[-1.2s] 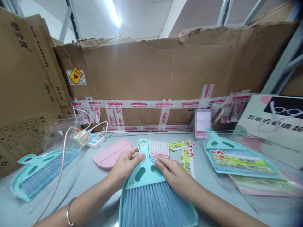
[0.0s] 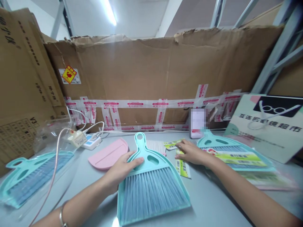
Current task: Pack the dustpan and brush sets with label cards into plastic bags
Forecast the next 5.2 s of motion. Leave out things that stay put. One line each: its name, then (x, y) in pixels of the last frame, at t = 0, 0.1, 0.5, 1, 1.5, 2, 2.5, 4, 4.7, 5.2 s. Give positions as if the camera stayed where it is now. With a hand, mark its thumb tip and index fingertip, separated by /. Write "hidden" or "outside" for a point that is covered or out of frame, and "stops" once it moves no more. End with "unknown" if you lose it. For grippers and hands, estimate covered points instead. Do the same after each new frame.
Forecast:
teal dustpan: (151, 182) (152, 182) (149, 177) (149, 173) (147, 174) (147, 177) (147, 163) (177, 132) stops
teal brush with blue bristles: (149, 177) (150, 177) (147, 171) (146, 168) (145, 170) (146, 171) (145, 157) (175, 129) stops
green-yellow label card: (182, 164) (182, 164) (182, 140) (186, 132) (166, 176) (150, 187) (150, 159) (184, 131) stops
clear plastic bag: (51, 135) (51, 135) (51, 135) (51, 135) (51, 135) (51, 135) (51, 135) (129, 166) (152, 165) (133, 161)
left hand: (145, 157)/(145, 153) (144, 157)/(145, 153) (141, 154)/(143, 152) (141, 154)/(142, 150) (142, 152)/(143, 150) (151, 176)/(146, 154) (144, 155)/(139, 142) (117, 152)/(126, 156) (135, 172)/(143, 170) (117, 148)/(121, 153)
right hand: (176, 157)/(175, 147) (176, 156)/(174, 148) (174, 142)/(180, 130) (177, 133)/(176, 133) (164, 168)/(158, 177) (155, 178)/(152, 167) (156, 154)/(154, 145) (182, 132)/(183, 125) stops

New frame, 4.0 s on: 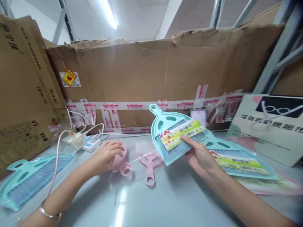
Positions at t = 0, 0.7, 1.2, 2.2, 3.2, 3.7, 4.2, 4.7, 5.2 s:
teal dustpan: (175, 134) (175, 135) (176, 133) (172, 138) (150, 181) (144, 184) (145, 176) (150, 161) (148, 162)
teal brush with blue bristles: (173, 131) (173, 132) (174, 130) (169, 134) (145, 177) (141, 178) (143, 169) (148, 157) (146, 158)
green-yellow label card: (182, 134) (181, 135) (183, 134) (177, 137) (154, 181) (147, 180) (150, 174) (156, 161) (148, 165)
clear plastic bag: (127, 169) (150, 168) (131, 164) (118, 161) (113, 147) (118, 154) (133, 156) (145, 146) (144, 150)
left hand: (115, 155)/(124, 159) (133, 176)/(141, 173) (115, 150)/(119, 156) (115, 155)/(126, 151) (107, 148)/(107, 150) (127, 159)/(127, 162) (138, 172)/(142, 167) (140, 162)/(135, 149) (138, 166)/(136, 150)
right hand: (180, 135)/(181, 127) (178, 136)/(180, 129) (180, 135)/(182, 128) (176, 137)/(176, 131) (157, 170)/(149, 165) (151, 170)/(144, 166) (152, 166)/(147, 165) (158, 159)/(155, 151) (162, 150)/(162, 144)

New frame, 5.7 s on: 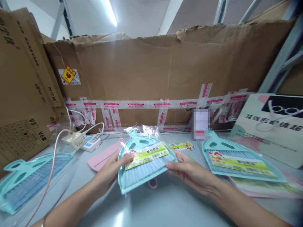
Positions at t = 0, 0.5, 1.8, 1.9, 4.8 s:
teal dustpan: (144, 160) (147, 151) (147, 144) (148, 144) (230, 160)
teal brush with blue bristles: (143, 156) (146, 147) (147, 141) (147, 141) (227, 154)
green-yellow label card: (147, 155) (149, 149) (149, 149) (149, 149) (232, 160)
clear plastic bag: (143, 151) (147, 149) (146, 148) (147, 148) (231, 162)
pink dustpan: (105, 158) (105, 158) (105, 158) (105, 158) (114, 162)
left hand: (133, 155)/(135, 152) (139, 176)/(134, 140) (130, 154)/(127, 159) (130, 154)/(127, 159) (125, 160)/(126, 162)
right hand: (166, 163)/(159, 150) (164, 154)/(163, 150) (159, 173)/(166, 138) (160, 164)/(163, 142) unknown

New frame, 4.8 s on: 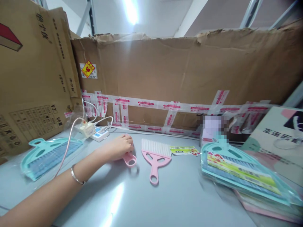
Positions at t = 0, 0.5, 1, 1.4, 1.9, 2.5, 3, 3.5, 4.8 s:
pink dustpan: (121, 152) (133, 140) (129, 144) (130, 132) (144, 159) (154, 178) (162, 189) (161, 192) (154, 196)
pink brush with white bristles: (156, 158) (156, 158) (156, 158) (154, 165) (156, 161) (157, 169) (162, 179) (161, 181) (155, 186)
left hand: (130, 154)/(130, 155) (119, 124)/(117, 129) (125, 128)/(127, 129) (121, 123)/(123, 120) (145, 149)/(152, 144) (151, 155)/(154, 151) (152, 163)/(158, 151) (152, 166)/(159, 155) (157, 158)/(152, 170)

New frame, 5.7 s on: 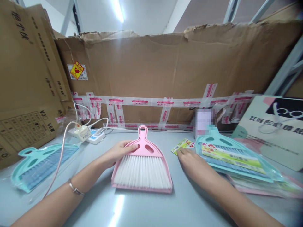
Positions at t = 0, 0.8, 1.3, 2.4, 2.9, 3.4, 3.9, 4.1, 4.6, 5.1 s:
pink dustpan: (142, 165) (145, 163) (149, 164) (164, 148) (169, 146) (177, 139) (176, 141) (176, 141) (178, 140) (177, 174)
pink brush with white bristles: (143, 160) (145, 156) (148, 158) (162, 142) (166, 139) (174, 133) (173, 135) (174, 135) (175, 134) (169, 170)
green-yellow label card: (183, 147) (149, 173) (150, 165) (166, 148) (171, 145) (181, 139) (180, 140) (180, 140) (182, 138) (182, 175)
clear plastic bag: (65, 125) (65, 125) (65, 125) (63, 125) (73, 100) (132, 155) (120, 159) (133, 165) (138, 161) (107, 184)
left hand: (140, 145)/(142, 149) (140, 145)/(142, 153) (145, 161)/(146, 146) (64, 128)/(58, 125) (69, 112)/(69, 113) (121, 137)/(113, 144) (116, 136)/(113, 141) (115, 138)/(113, 133) (128, 160)/(134, 159) (116, 148)/(122, 151)
right hand: (184, 157)/(176, 155) (163, 168)/(166, 171) (163, 158)/(164, 150) (167, 145)/(168, 137) (170, 142)/(171, 135) (180, 137)/(181, 130) (179, 138)/(181, 130) (179, 139)/(180, 130) (181, 136)/(182, 128) (181, 162)/(174, 156)

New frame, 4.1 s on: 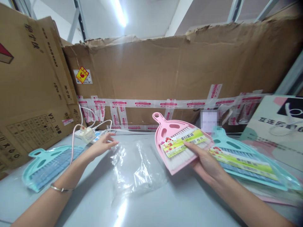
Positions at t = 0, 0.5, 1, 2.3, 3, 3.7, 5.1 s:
pink dustpan: (180, 144) (182, 143) (182, 178) (169, 153) (159, 163) (154, 146) (153, 145)
pink brush with white bristles: (178, 138) (179, 136) (173, 174) (167, 146) (157, 156) (154, 142) (152, 141)
green-yellow label card: (184, 143) (186, 141) (187, 180) (172, 155) (158, 161) (154, 150) (153, 150)
clear plastic bag: (136, 167) (142, 163) (109, 186) (155, 130) (157, 148) (154, 144) (154, 156)
left hand: (119, 140)/(117, 135) (131, 162)/(137, 161) (120, 150)/(126, 154) (137, 140)/(139, 141) (148, 157)/(151, 153) (143, 154)/(144, 149) (140, 148)/(133, 136)
right hand: (183, 141)/(185, 133) (186, 139)/(187, 131) (185, 165)/(179, 160) (175, 151)/(175, 141) (172, 153)/(166, 147) (170, 156)/(167, 151) (171, 182)/(166, 142)

